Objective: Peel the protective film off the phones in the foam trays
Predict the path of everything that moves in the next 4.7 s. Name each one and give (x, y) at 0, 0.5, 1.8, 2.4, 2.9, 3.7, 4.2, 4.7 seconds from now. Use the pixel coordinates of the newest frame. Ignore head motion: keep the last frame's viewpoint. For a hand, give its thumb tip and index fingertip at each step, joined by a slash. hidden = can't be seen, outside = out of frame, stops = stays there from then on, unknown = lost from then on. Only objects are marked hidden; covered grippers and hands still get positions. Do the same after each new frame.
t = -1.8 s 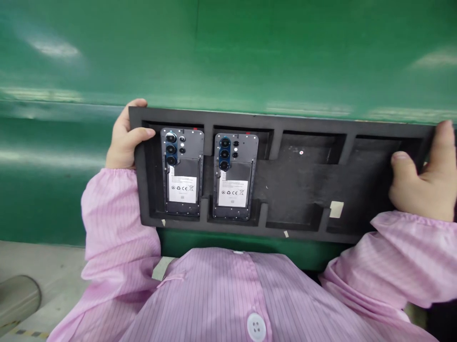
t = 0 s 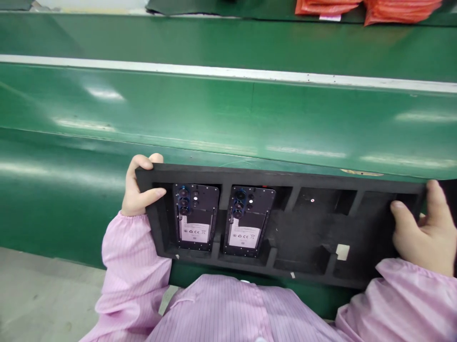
black foam tray: (277, 228) (270, 219) (278, 215) stops
dark smartphone: (195, 218) (207, 213) (244, 234) (276, 235) (276, 238) (275, 255) (275, 255) (278, 262)
dark smartphone: (248, 221) (248, 218) (262, 229) (287, 237) (286, 240) (285, 256) (285, 257) (288, 264)
left hand: (163, 192)/(147, 169) (193, 173)/(195, 167) (258, 172)/(259, 154) (292, 301)/(287, 199) (308, 287)/(302, 210) (306, 331)/(299, 221) (306, 333)/(299, 221) (308, 321)/(301, 231)
right hand: (389, 205)/(431, 183) (376, 199)/(398, 186) (253, 242)/(296, 171) (265, 214)/(269, 180) unknown

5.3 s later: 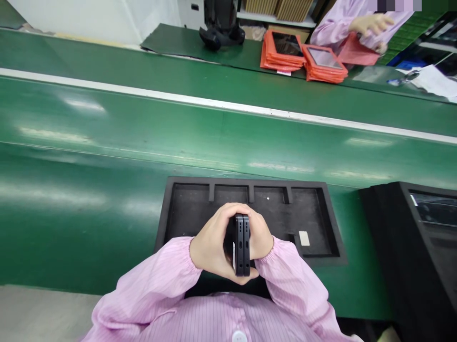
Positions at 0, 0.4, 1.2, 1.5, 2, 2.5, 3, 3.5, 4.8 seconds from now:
dark smartphone: (239, 245) (238, 243) (240, 254) (239, 249) (239, 248) (241, 256) (241, 252) stops
dark smartphone: (246, 245) (246, 243) (247, 254) (246, 249) (246, 248) (249, 256) (249, 252) (249, 250) (252, 252)
left hand: (253, 275)/(253, 215) (257, 285)/(254, 212) (254, 284)/(257, 225) (253, 278)/(256, 220) (255, 283)/(257, 220) (260, 296)/(260, 228) (258, 288)/(260, 224) (259, 287)/(258, 222) (258, 294)/(264, 226)
right hand: (221, 252)/(228, 215) (219, 257)/(231, 215) (220, 260)/(229, 217) (219, 257)/(229, 214) (220, 255)/(229, 213) (221, 263)/(230, 218) (220, 261)/(231, 215) (220, 256)/(229, 215) (221, 257)/(233, 213)

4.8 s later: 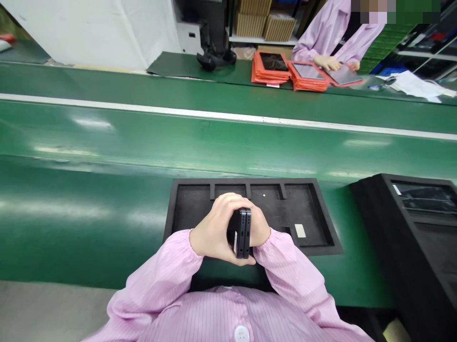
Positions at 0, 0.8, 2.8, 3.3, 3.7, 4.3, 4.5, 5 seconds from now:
dark smartphone: (239, 233) (238, 231) (235, 245) (226, 231) (226, 227) (219, 220) stops
dark smartphone: (247, 234) (244, 232) (242, 247) (232, 231) (232, 227) (225, 220) stops
left hand: (254, 268)/(254, 207) (250, 260)/(253, 207) (245, 294)/(251, 229) (238, 224)/(228, 188) (238, 230)/(218, 183) (220, 201)/(225, 182) (220, 215)/(225, 182) (222, 218)/(226, 183)
right hand: (222, 243)/(230, 204) (224, 240)/(231, 204) (220, 236)/(217, 213) (234, 205)/(221, 205) (233, 198)/(233, 175) (224, 205)/(225, 180) (226, 211)/(225, 181) (226, 213)/(226, 183)

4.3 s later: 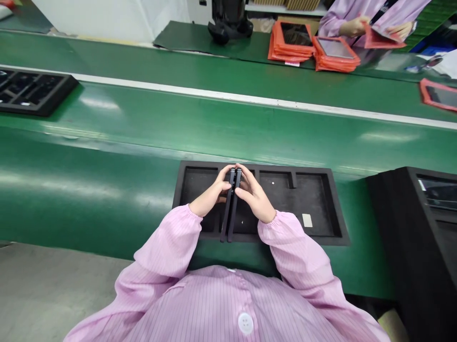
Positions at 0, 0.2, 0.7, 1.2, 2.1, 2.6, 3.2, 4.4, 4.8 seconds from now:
dark smartphone: (228, 204) (229, 205) (230, 206) (230, 206) (232, 210) (232, 216) (236, 221) (229, 208) (234, 205)
dark smartphone: (234, 204) (235, 205) (237, 206) (237, 206) (240, 211) (241, 214) (245, 222) (235, 209) (238, 205)
left hand: (230, 185)/(236, 167) (229, 199)/(235, 167) (231, 203)/(236, 168) (231, 206)/(235, 168) (236, 199)/(237, 172) (243, 207)/(237, 177) (248, 262)/(250, 193) (240, 204)/(235, 181) (249, 214)/(233, 181)
right hand: (234, 189)/(235, 165) (236, 196)/(235, 165) (236, 198)/(237, 168) (236, 202)/(238, 167) (239, 195)/(240, 171) (227, 220)/(250, 169) (219, 230)/(231, 186) (241, 184)/(229, 186) (247, 170)/(248, 150)

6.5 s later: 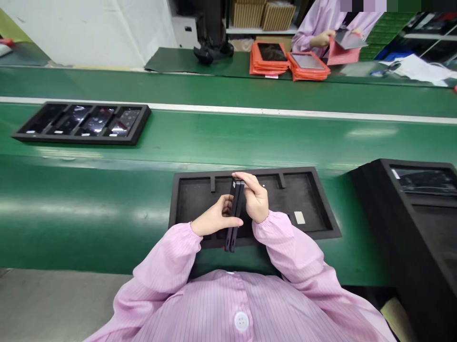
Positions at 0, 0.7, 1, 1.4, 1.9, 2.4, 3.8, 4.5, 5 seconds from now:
dark smartphone: (232, 215) (237, 196) (240, 199) (252, 217) (251, 221) (248, 222) (232, 223) (235, 231) (233, 227)
dark smartphone: (238, 216) (243, 198) (247, 204) (260, 228) (258, 231) (260, 235) (246, 215) (248, 223) (246, 226)
left hand: (245, 222)/(238, 202) (251, 209)/(243, 185) (256, 202)/(247, 194) (273, 220)/(253, 216) (278, 219)/(255, 223) (275, 221)/(255, 225) (240, 211)/(241, 203) (245, 216)/(246, 209) (243, 202)/(239, 219)
right hand: (245, 186)/(234, 175) (263, 191)/(237, 201) (236, 235)/(236, 214) (237, 251)/(235, 240) (231, 254)/(239, 240) (233, 259)/(237, 248) (256, 233)/(255, 232) (254, 227)/(263, 250) (250, 227)/(260, 241)

